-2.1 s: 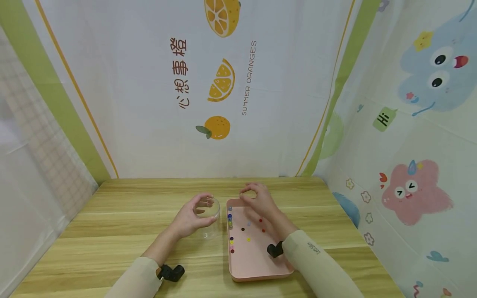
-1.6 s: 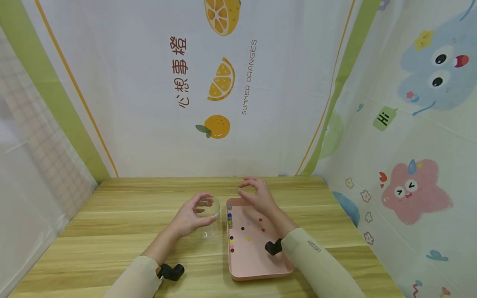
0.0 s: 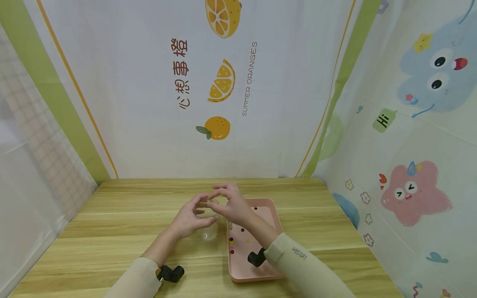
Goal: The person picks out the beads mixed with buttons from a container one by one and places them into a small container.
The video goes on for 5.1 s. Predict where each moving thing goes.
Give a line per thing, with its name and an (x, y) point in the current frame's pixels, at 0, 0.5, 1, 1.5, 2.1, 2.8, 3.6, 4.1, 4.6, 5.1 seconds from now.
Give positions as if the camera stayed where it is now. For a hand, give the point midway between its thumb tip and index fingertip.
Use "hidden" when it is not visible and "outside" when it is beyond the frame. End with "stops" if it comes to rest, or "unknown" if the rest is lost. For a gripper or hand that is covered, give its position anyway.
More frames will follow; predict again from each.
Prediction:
right hand: (204, 204) (202, 205) (210, 197) (221, 196) (228, 198) (235, 207) (229, 215) (228, 215) stops

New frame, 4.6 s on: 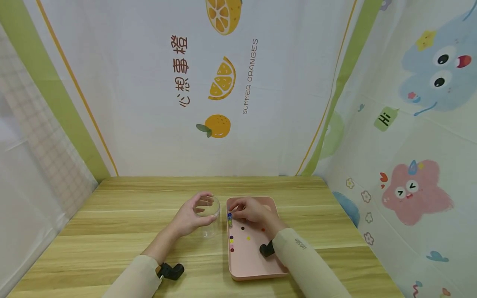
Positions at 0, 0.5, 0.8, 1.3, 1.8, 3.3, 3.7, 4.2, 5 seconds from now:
dark blue bead: (230, 214) (230, 214) (230, 214) (230, 213) (231, 211) (238, 195) (238, 192) (232, 190) (221, 191)
right hand: (227, 215) (226, 216) (226, 216) (225, 216) (227, 213) (235, 197) (234, 194) (228, 193) (217, 195)

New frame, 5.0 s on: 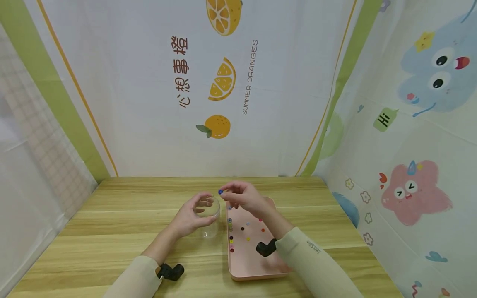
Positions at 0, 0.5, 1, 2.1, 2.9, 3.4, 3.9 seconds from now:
dark blue bead: (221, 191) (214, 194) (210, 196) (217, 225) stops
right hand: (217, 195) (211, 197) (207, 198) (219, 190) (235, 192) (238, 199) (234, 207)

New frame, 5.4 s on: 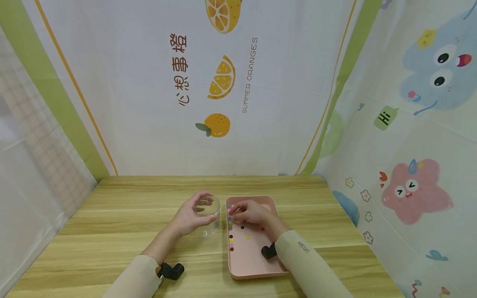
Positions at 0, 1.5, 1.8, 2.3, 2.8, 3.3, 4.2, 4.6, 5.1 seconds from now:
gray-blue bead: (230, 219) (230, 219) (230, 218) (229, 217) (232, 213) (233, 207) (234, 193) (232, 187) (226, 185)
right hand: (227, 218) (226, 220) (226, 220) (227, 219) (229, 214) (230, 209) (231, 195) (229, 189) (223, 187)

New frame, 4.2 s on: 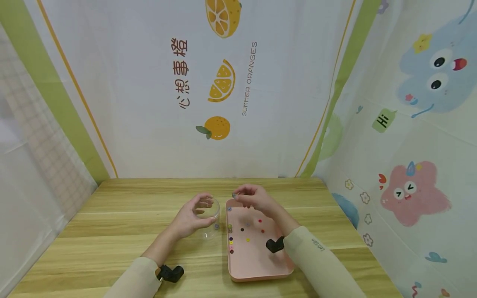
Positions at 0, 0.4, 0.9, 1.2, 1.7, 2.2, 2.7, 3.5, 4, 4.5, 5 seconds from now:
gray-blue bead: (234, 195) (232, 189) (226, 187) (222, 188) (214, 191) (209, 194) (207, 196) (209, 237) stops
right hand: (231, 197) (229, 191) (224, 189) (219, 191) (212, 194) (207, 196) (204, 198) (213, 191) (225, 192) (233, 194) (238, 196)

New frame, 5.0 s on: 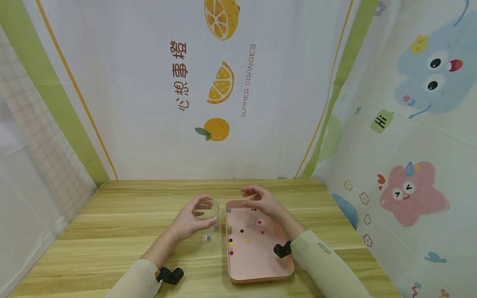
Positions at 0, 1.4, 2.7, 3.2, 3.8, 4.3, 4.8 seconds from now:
right hand: (237, 197) (231, 206) (225, 213) stops

